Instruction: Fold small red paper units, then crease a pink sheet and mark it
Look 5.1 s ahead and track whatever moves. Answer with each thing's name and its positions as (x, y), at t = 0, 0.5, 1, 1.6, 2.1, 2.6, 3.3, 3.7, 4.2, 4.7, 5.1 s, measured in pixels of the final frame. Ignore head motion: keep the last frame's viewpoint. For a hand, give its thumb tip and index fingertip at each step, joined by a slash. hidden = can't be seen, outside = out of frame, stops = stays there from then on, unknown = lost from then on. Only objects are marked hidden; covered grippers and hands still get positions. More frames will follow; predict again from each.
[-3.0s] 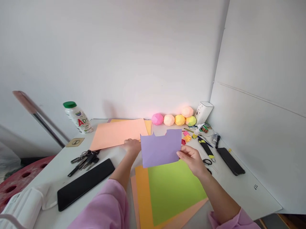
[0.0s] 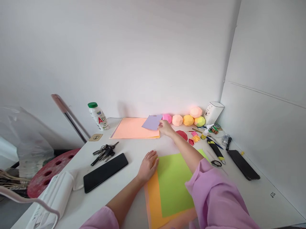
red faceted paper ball: (182, 135) (182, 135) (182, 135) (182, 135) (178, 135) (173, 110) stops
black smartphone: (243, 165) (243, 165) (243, 165) (243, 165) (243, 165) (243, 165) (243, 165) (243, 165) (243, 165) (238, 159) (238, 159)

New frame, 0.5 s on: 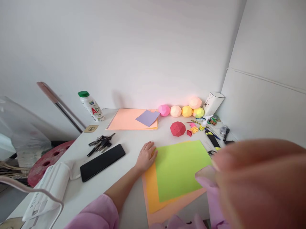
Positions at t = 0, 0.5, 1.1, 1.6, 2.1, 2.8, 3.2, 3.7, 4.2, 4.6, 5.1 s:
red faceted paper ball: (178, 129) (178, 129) (178, 129) (176, 126) (172, 100) stops
black smartphone: (230, 142) (230, 142) (230, 142) (230, 142) (230, 142) (230, 142) (230, 142) (230, 142) (235, 149) (234, 150) (242, 158)

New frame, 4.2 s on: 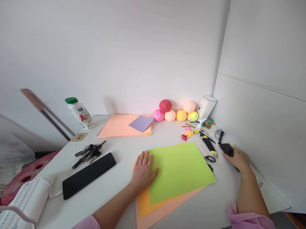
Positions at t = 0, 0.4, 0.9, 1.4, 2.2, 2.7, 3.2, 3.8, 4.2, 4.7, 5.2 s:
lime green paper sheet: (178, 170) (178, 170) (178, 170) (178, 170) (178, 170) (178, 170) (178, 170) (178, 170) (178, 170) (174, 176) (171, 182)
orange paper sheet: (145, 204) (145, 204) (145, 204) (145, 204) (145, 204) (145, 204) (145, 204) (145, 204) (145, 204) (144, 200) (160, 152)
black smartphone: (229, 152) (229, 153) (237, 161) (234, 158) stops
left hand: (157, 168)/(152, 156) (157, 168)/(152, 156) (157, 168)/(152, 156) (156, 168)/(151, 157) (156, 168)/(150, 156) (156, 167)/(151, 156) (156, 168)/(151, 156) (156, 168)/(151, 156) (156, 168)/(151, 156) (150, 159)/(149, 152) (155, 165)/(151, 154)
right hand: (223, 153)/(233, 150) (223, 153)/(233, 148) (219, 147)/(223, 144) (196, 152)/(194, 148) (192, 153)/(193, 149) (192, 153)/(192, 148) (193, 153)/(193, 148) (193, 153)/(192, 147) (196, 151)/(196, 147) (188, 157)/(187, 150) (188, 159)/(188, 151)

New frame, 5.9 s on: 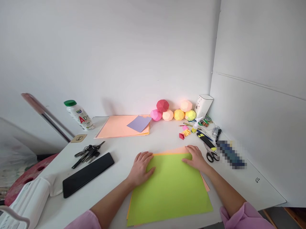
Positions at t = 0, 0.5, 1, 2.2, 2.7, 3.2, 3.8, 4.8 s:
lime green paper sheet: (170, 186) (170, 187) (174, 158) (176, 159) (172, 179) (162, 169) stops
orange paper sheet: (166, 154) (167, 155) (166, 134) (170, 134) (159, 151) (153, 152) stops
single peach paper sheet: (178, 150) (173, 152) (193, 139) (194, 133) (180, 144) (136, 164) stops
left hand: (152, 167)/(154, 157) (151, 164)/(152, 155) (151, 159)/(152, 157) (148, 158)/(150, 162) (151, 135)/(146, 130) (141, 128)/(142, 131) (139, 126)/(144, 129) (139, 129)/(139, 129)
right hand: (183, 159)/(184, 147) (187, 163)/(186, 157) (202, 147)/(203, 142) (199, 146)/(197, 144) (189, 154)/(187, 152) (183, 144)/(182, 140) (149, 128)/(149, 130) (150, 127)/(150, 130)

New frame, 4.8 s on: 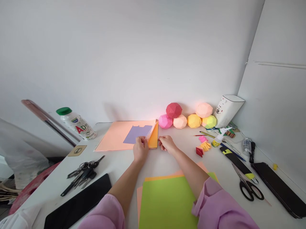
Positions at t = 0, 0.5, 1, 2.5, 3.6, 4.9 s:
left hand: (145, 141)/(144, 141) (151, 143)/(154, 139) (149, 141)/(149, 146) (151, 141)/(148, 146) (151, 141)/(148, 146) (152, 144)/(154, 146)
right hand: (158, 138)/(158, 142) (158, 135)/(155, 139) (157, 137)/(156, 141) (155, 141)/(152, 141) (155, 141)/(154, 143) (156, 143)/(155, 145)

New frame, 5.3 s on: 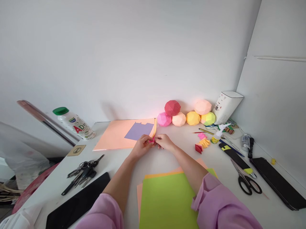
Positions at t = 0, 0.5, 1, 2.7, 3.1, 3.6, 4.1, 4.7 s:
peach-topped stack of colored paper: (119, 135) (119, 135) (119, 135) (115, 135) (113, 135) (112, 136) stops
bright pink paper sheet: (153, 141) (153, 141) (153, 140) (153, 130) (152, 129) (153, 126) (153, 126) (151, 121)
left hand: (154, 142)/(154, 142) (154, 142)/(153, 142) (151, 140)/(151, 142) (147, 140)/(152, 139) (146, 139)/(152, 137) (147, 138)/(151, 138) (145, 141)/(150, 140) (144, 138)/(149, 132)
right hand: (156, 141)/(154, 143) (156, 141)/(154, 143) (156, 142)/(155, 141) (150, 137)/(153, 137) (152, 135)/(153, 135) (151, 134)/(153, 134) (155, 131)/(158, 129) (156, 123)/(159, 122)

